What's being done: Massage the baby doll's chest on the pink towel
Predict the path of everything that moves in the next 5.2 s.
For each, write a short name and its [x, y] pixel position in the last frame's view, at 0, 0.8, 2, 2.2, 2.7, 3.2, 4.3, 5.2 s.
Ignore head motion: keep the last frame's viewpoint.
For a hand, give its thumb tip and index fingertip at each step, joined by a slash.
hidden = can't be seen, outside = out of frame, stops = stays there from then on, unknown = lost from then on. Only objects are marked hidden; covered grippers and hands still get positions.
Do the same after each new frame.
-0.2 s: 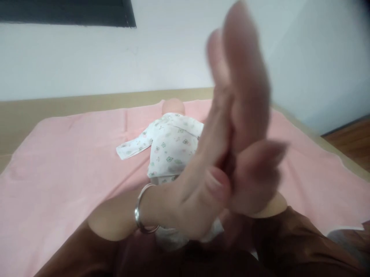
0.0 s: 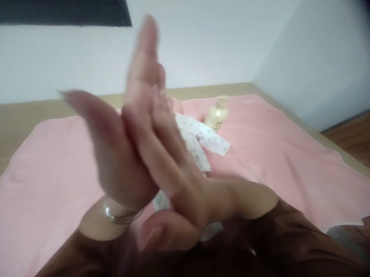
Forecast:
baby doll in white patterned pajamas: [195, 156] [195, 156] [195, 156] [195, 156] [180, 160] [179, 161] stops

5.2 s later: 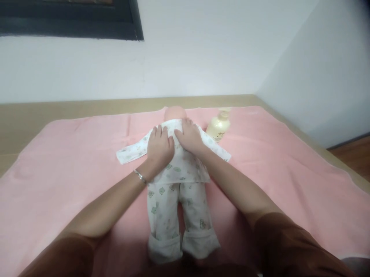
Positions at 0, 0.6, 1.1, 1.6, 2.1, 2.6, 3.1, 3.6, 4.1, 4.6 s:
left hand: [169, 137]/[166, 127] [169, 136]/[168, 128] [165, 130]/[166, 127] [166, 132]/[166, 127] [170, 137]/[170, 126] [172, 140]/[172, 129] [168, 135]/[167, 126] [170, 135]/[167, 126] [169, 135]/[167, 127] [172, 139]/[174, 132]
right hand: [177, 130]/[182, 121] [175, 135]/[172, 126] [170, 146]/[168, 133] [176, 132]/[179, 125] [175, 139]/[178, 128] [176, 132]/[180, 122] [172, 146]/[175, 132] [176, 134]/[179, 124] stops

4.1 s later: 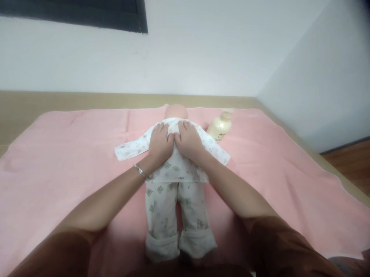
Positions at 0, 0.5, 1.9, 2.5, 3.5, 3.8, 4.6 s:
left hand: [169, 133]/[168, 125] [172, 137]/[175, 131] [173, 133]/[172, 124] [175, 140]/[178, 131] [173, 138]/[176, 128] [168, 132]/[168, 124] [169, 133]/[168, 125]
right hand: [177, 133]/[179, 122] [176, 134]/[179, 123] [178, 133]/[181, 123] [178, 132]/[182, 121] [178, 133]/[182, 122] [173, 141]/[173, 131] [176, 133]/[181, 121]

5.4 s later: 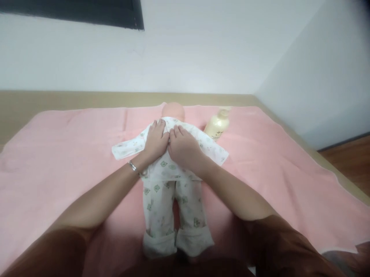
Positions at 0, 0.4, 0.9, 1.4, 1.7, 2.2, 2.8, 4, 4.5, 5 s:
left hand: [166, 132]/[164, 121] [170, 138]/[173, 126] [167, 132]/[170, 122] [167, 133]/[169, 124] [169, 135]/[172, 125] [166, 130]/[168, 124] [167, 130]/[167, 122] [164, 131]/[168, 124] stops
right hand: [172, 141]/[169, 132] [175, 131]/[177, 123] [172, 136]/[171, 126] [173, 134]/[174, 122] [175, 130]/[176, 122] [175, 134]/[172, 128] [174, 141]/[170, 130] [172, 135]/[167, 126] [172, 134]/[166, 129] [167, 134]/[164, 132]

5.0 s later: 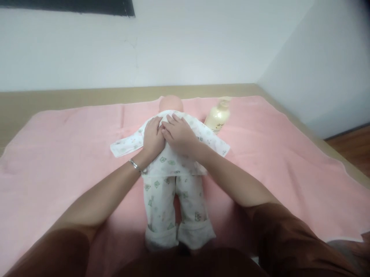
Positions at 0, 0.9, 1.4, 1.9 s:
right hand: [164, 129]/[161, 128] [206, 90]/[196, 66] [232, 69]/[220, 65] [208, 87]/[203, 94]

